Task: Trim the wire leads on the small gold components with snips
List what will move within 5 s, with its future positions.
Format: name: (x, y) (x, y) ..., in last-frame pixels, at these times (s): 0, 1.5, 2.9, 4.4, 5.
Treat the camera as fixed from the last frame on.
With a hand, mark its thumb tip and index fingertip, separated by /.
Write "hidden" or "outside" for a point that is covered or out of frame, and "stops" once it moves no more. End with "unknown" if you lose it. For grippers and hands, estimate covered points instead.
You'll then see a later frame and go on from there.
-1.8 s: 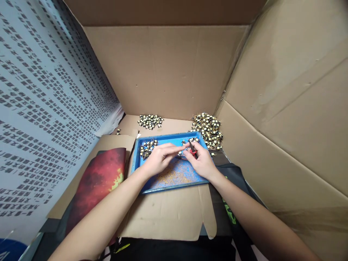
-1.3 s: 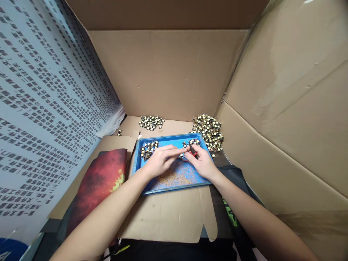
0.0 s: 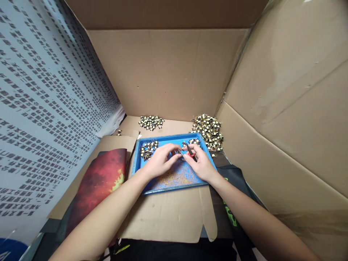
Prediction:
red-and-black-handled snips: (192, 154) (190, 155) (186, 167) stops
small gold component with wire leads: (179, 153) (178, 155) (179, 158) (180, 161) (181, 161)
left hand: (181, 156)/(183, 152) (179, 157)/(185, 156) (180, 160)/(185, 162) (182, 163)/(184, 163) (182, 163)/(185, 162)
right hand: (184, 155)/(184, 151) (183, 156)/(181, 149) (187, 156)/(183, 154) (183, 161)/(183, 162) (184, 161)/(184, 162)

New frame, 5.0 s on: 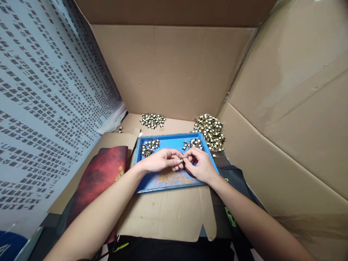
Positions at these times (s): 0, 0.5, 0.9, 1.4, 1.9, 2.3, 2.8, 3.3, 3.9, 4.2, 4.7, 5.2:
right hand: (185, 160)/(185, 161) (186, 160)/(187, 162) (185, 159)/(185, 160) (184, 159)/(184, 160) (183, 159)/(177, 157) (184, 159)/(179, 159) (183, 160)/(180, 157) (182, 158)/(182, 161) (183, 157)/(184, 161) (181, 159)/(181, 157) (183, 157)/(183, 160) (183, 157)/(183, 160)

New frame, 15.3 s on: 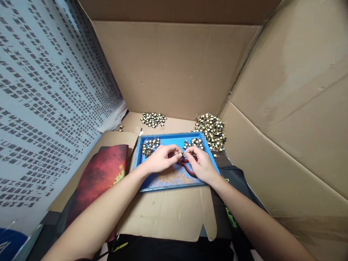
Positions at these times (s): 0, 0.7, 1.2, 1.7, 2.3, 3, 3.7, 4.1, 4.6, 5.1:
left hand: (183, 156)/(182, 158) (183, 157)/(180, 158) (178, 162)/(178, 161) (180, 157)/(177, 158) (182, 158)/(179, 159) (182, 158)/(178, 159) (180, 160)/(179, 161) (179, 163)/(179, 162) (180, 162)/(178, 162) (180, 160)/(178, 163)
right hand: (186, 154)/(185, 156) (186, 156)/(186, 158) (185, 157)/(185, 160) (186, 157)/(188, 159) (189, 157)/(191, 160) (187, 159)/(187, 162) (184, 158)/(186, 162) (187, 159)/(187, 162) stops

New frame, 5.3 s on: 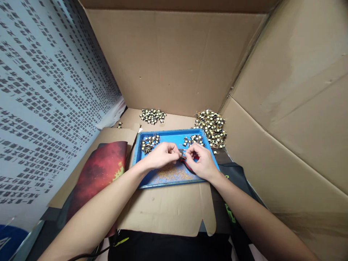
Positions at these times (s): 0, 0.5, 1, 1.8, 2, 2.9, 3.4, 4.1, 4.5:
right hand: (187, 156)/(189, 159) (190, 151)/(191, 155) (183, 154)/(185, 156) (184, 156)/(186, 159) (185, 156)/(185, 159) (184, 152)/(183, 154) (183, 158)/(184, 155) (184, 156)/(182, 156) (184, 155)/(185, 158)

